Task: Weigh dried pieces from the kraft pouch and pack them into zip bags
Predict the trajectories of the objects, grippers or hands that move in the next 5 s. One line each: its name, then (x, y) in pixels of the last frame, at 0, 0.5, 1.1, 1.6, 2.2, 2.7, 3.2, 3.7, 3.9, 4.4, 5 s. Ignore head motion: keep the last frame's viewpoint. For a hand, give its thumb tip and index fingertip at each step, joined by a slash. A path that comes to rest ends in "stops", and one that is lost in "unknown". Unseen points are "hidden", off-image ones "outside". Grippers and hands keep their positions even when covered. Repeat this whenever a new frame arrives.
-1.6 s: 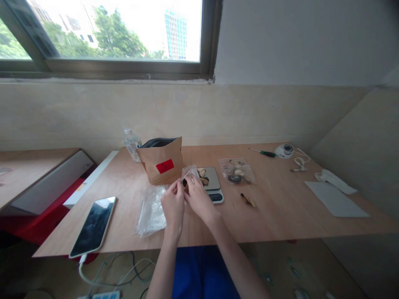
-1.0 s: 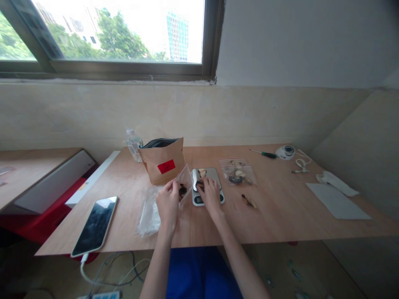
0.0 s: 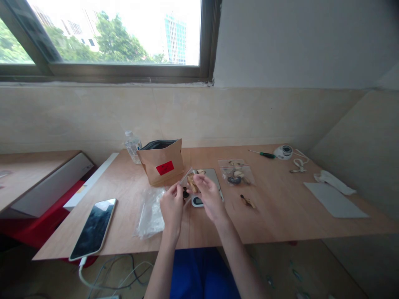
clear zip bag: (186, 189) (187, 194) (184, 196) (185, 198) (194, 209) (208, 204) stops
bunch of brown dried slices: (192, 184) (187, 191) (186, 193) hidden hidden hidden hidden hidden hidden hidden hidden
pale dried slice: (201, 173) (201, 173) (203, 175) (191, 194) (199, 209) (204, 207) stops
left hand: (179, 186)/(184, 185) (178, 187)/(184, 189) (173, 188)/(178, 187) (177, 187)/(180, 185) (187, 192)/(195, 190) (196, 195)/(198, 192) (192, 194)/(193, 193) (192, 194)/(193, 193) (191, 194)/(192, 193) (190, 194)/(191, 193) (194, 196)/(194, 194)
right hand: (196, 177)/(192, 177) (193, 182)/(187, 178) (202, 176)/(200, 172) (194, 184)/(191, 177) (204, 192)/(200, 187) (224, 188)/(220, 188) (230, 190)/(224, 191) stops

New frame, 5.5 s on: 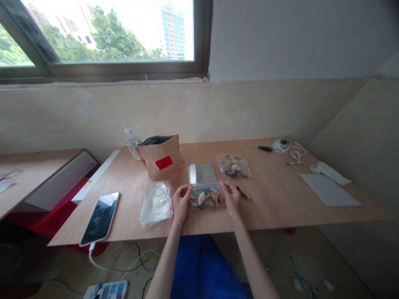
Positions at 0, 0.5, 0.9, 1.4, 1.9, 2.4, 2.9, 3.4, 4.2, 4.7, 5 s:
pale dried slice: (201, 198) (201, 198) (200, 199) (200, 199) (201, 200) (200, 201) (200, 202) (198, 202) (197, 203) stops
left hand: (191, 188)/(192, 187) (192, 188)/(192, 187) (194, 189)/(194, 187) (193, 189)/(194, 188) (195, 190)/(195, 189) (197, 191)/(197, 190) (197, 191)/(197, 190) stops
right hand: (222, 184)/(220, 184) (223, 185)/(221, 185) (219, 186)/(216, 186) (219, 187)/(217, 186) (219, 187)/(217, 187) (215, 188)/(214, 187) (215, 188)/(214, 187) (212, 190)/(211, 188) (210, 192)/(209, 192) (207, 191)/(207, 191) (207, 190)/(206, 191)

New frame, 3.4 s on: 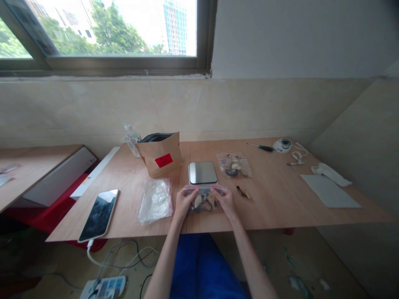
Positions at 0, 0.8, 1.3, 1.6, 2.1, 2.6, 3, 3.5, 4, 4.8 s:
right hand: (212, 189)/(211, 187) (209, 191)/(209, 191) (207, 190)/(207, 190) (207, 189)/(206, 190) (203, 190)/(202, 192) (205, 191)/(205, 191) (209, 191)/(208, 191) (209, 191)/(208, 192) (207, 193)/(206, 193) (210, 190)/(208, 190)

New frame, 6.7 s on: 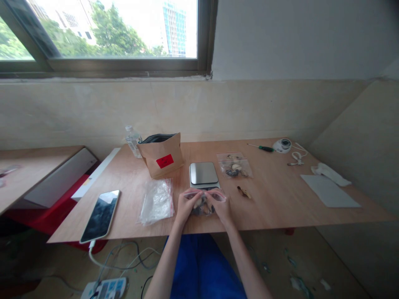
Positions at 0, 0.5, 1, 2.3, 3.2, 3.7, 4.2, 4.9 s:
clear zip bag: (204, 204) (203, 204) (203, 202) (239, 170) stops
kraft pouch with red label: (161, 156) (161, 156) (161, 156) (161, 156) (170, 167) (172, 169) stops
long brown dried slice: (244, 193) (244, 193) (244, 193) (235, 181) (223, 175) (212, 170) stops
pale dried slice: (198, 203) (197, 203) (196, 204) (231, 171) stops
left hand: (202, 193)/(203, 194) (198, 191)/(200, 194) (182, 186)/(190, 197) (170, 159)/(166, 151) (160, 164)/(161, 161) (168, 176)/(169, 173) (168, 176)/(168, 174) (172, 180)/(173, 176)
right hand: (207, 193)/(207, 195) (210, 191)/(208, 191) (222, 185)/(212, 191) (236, 183)/(239, 178) (203, 167)/(199, 161) (180, 182)/(174, 179) unknown

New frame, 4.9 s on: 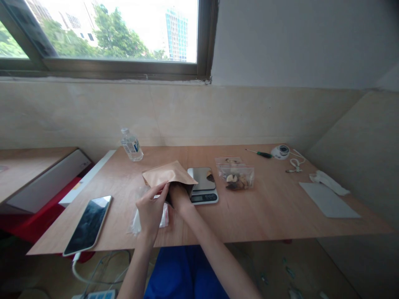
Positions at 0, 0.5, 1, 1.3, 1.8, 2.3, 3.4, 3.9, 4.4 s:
dark-edged dried slice: hidden (175, 193) (192, 198) (202, 181) (198, 181) stops
left hand: (168, 187)/(168, 183) (168, 186)/(168, 181) (167, 184)/(166, 180) (165, 183)/(165, 180) (165, 185)/(165, 181) (163, 187)/(164, 182) (160, 185)/(160, 180) (163, 188)/(163, 184) (163, 191)/(163, 186)
right hand: (166, 189)/(164, 186) (175, 193)/(166, 185) (191, 202)/(192, 192) (199, 183)/(200, 179) (169, 193)/(167, 192) (168, 186)/(162, 183) (207, 186)/(203, 184) (171, 202)/(163, 201) (156, 186)/(152, 181)

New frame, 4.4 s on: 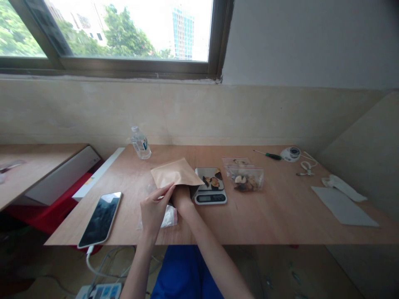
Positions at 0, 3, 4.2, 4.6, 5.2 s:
kraft pouch with red label: (176, 176) (175, 176) (168, 170) stops
small dark dried piece: hidden hidden (195, 177) (188, 182) (183, 191)
left hand: (173, 189)/(173, 184) (170, 189)/(171, 185) (154, 155)/(154, 155) stops

